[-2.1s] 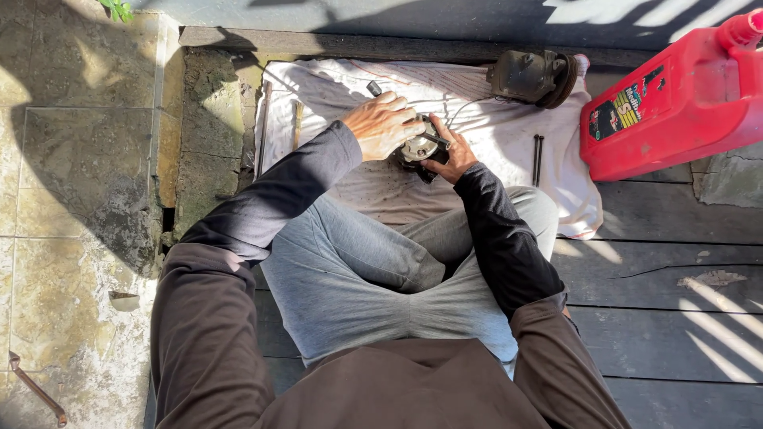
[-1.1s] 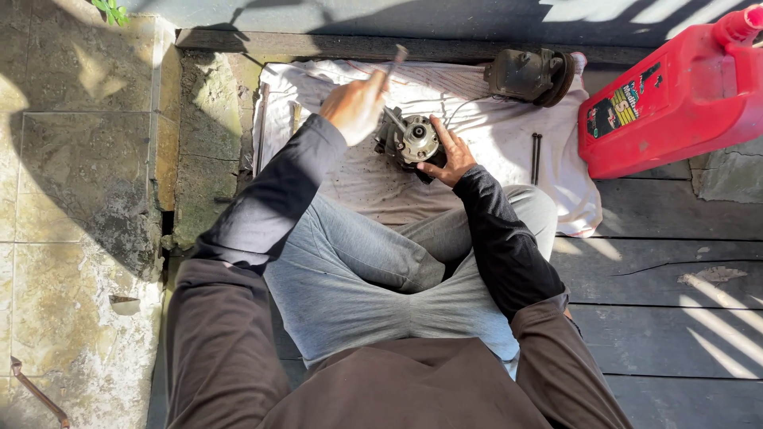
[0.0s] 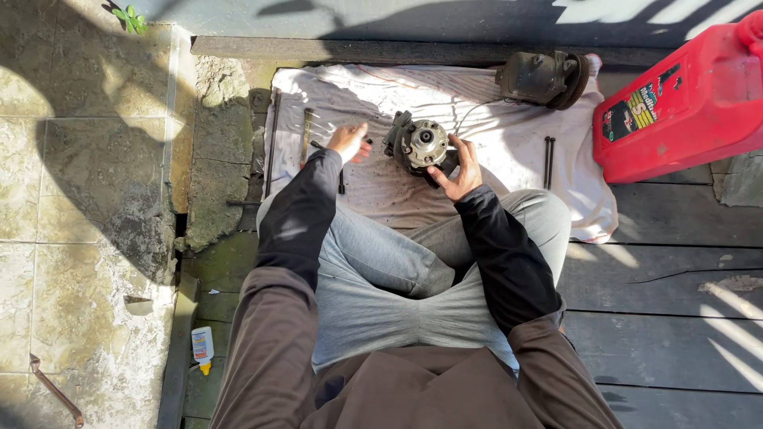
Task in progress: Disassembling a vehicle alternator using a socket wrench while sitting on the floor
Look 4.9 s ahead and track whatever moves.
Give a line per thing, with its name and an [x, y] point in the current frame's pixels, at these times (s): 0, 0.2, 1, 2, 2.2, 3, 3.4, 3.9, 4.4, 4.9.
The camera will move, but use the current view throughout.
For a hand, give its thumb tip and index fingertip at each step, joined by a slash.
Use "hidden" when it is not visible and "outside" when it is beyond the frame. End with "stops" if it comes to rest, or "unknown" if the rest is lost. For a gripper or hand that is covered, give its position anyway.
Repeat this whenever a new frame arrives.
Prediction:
round metal alternator housing: [421, 145] [423, 147] [426, 152] [433, 146] [431, 144] [438, 149] stops
long dark bolt: [546, 162] [546, 162] [546, 162] [546, 162] [553, 146] [524, 137] [484, 138] [468, 137] stops
left hand: [365, 123]/[365, 137] [399, 143]/[390, 149] [418, 178]/[412, 130] [427, 172]/[417, 132] [430, 171]/[415, 132] [433, 174]/[422, 134] stops
right hand: [425, 170]/[448, 135] [423, 169]/[453, 135] [424, 175]/[449, 143] [554, 178]/[575, 168] [554, 163]/[565, 159] [496, 139]/[509, 132] [463, 149]/[475, 139] [450, 152]/[461, 141] [450, 152]/[460, 141] [447, 152]/[453, 141]

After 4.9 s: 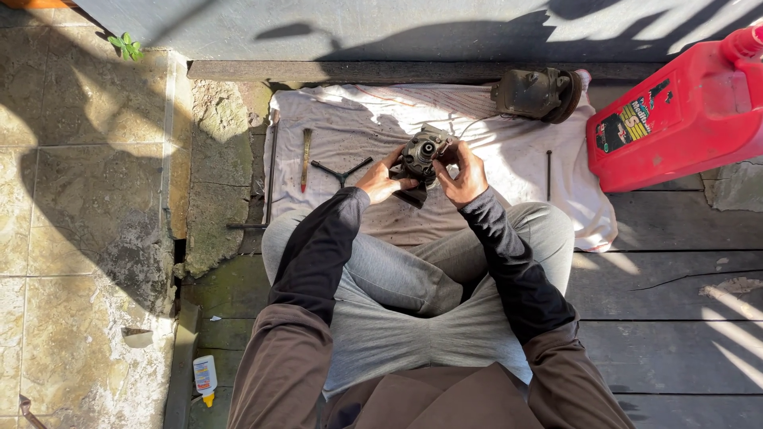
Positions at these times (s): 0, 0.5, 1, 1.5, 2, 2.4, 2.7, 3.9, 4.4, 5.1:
long dark bolt: [449, 147] [472, 137] [455, 143] [447, 149] [444, 148] stops
right hand: [433, 161]/[439, 150] [465, 141]/[475, 133] [445, 152]/[451, 142] [444, 158]/[449, 145] [450, 161]/[445, 152] [439, 162]/[442, 155] [445, 159]/[441, 156] [438, 165]/[443, 159] [438, 164]/[444, 153] [430, 164]/[443, 149]

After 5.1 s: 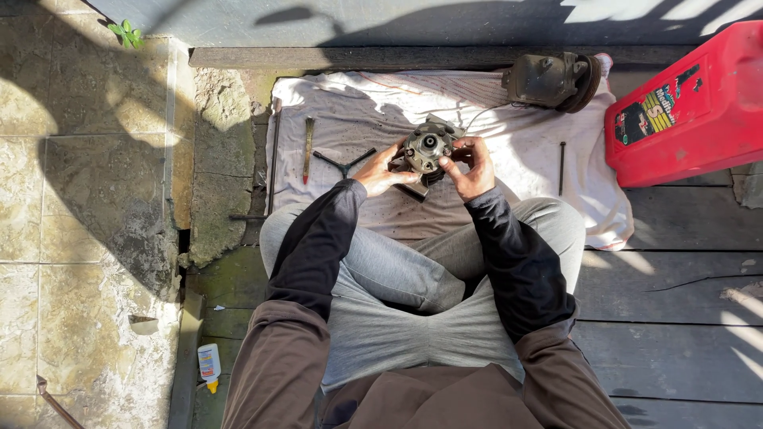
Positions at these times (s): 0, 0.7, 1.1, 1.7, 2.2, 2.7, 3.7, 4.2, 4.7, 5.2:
round metal alternator housing: [428, 150] [424, 154] [423, 154] [419, 153] [418, 154] [420, 151] [416, 149] stops
Y-shaped socket wrench: [346, 168] [346, 168] [346, 168] [346, 168] [340, 167] [331, 135] [412, 109] [413, 98] [421, 109] [408, 122]
left hand: [432, 178]/[411, 139] [420, 183]/[412, 140] [418, 182]/[411, 140] [403, 162]/[395, 135] [336, 156]/[327, 153] [328, 136]/[327, 128] [392, 109]/[395, 93] [389, 98]/[393, 92] [398, 114]/[389, 98] [391, 125]/[370, 74]
right hand: [439, 159]/[453, 143] [446, 155]/[443, 150] [441, 159]/[441, 149] [416, 174]/[437, 134] [417, 174]/[436, 134] [422, 167]/[437, 132] [419, 165]/[436, 130] [410, 169]/[429, 138] [404, 166]/[437, 140] [404, 172]/[436, 135]

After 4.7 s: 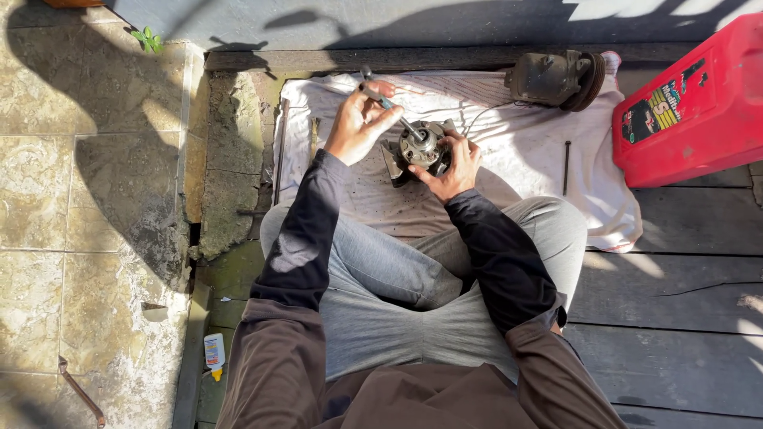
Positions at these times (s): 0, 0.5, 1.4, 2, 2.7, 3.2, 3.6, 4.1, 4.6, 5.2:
Y-shaped socket wrench: [381, 100] [385, 116] [416, 126] [431, 123] [430, 126] [428, 127] [425, 127] [422, 120] [421, 132] [422, 128]
left hand: [397, 114]/[388, 99] [393, 125]/[371, 76] [425, 135]/[425, 98] [429, 134]/[431, 116] [426, 129]/[436, 118] [440, 132]/[427, 99] [429, 141]/[432, 113] [427, 119]/[435, 128] [411, 129]/[429, 128] [432, 144]/[430, 93]

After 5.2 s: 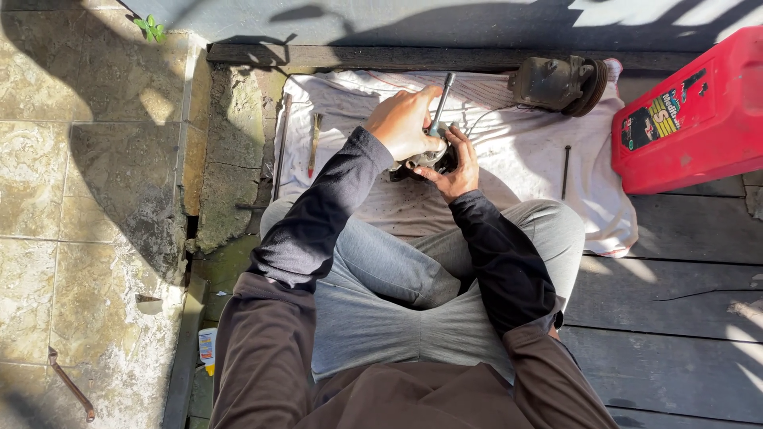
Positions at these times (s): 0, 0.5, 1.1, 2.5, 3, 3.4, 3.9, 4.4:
left hand: [438, 144]/[438, 92] [434, 109]/[443, 103] [427, 128]/[447, 128] [431, 125]/[439, 137] [424, 139]/[446, 110] [429, 125]/[436, 133] [466, 113]/[435, 136] [424, 128]/[447, 110]

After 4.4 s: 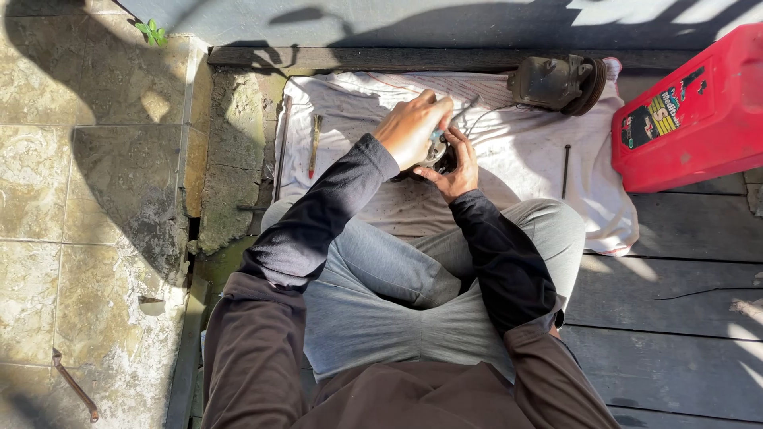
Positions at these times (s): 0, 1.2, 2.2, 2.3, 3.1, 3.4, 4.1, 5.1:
left hand: [425, 130]/[447, 111] [447, 143]/[436, 146] [420, 141]/[438, 138] [420, 138]/[440, 139] [417, 129]/[439, 130] [428, 128]/[436, 136] [409, 133]/[433, 120] [412, 134]/[434, 113]

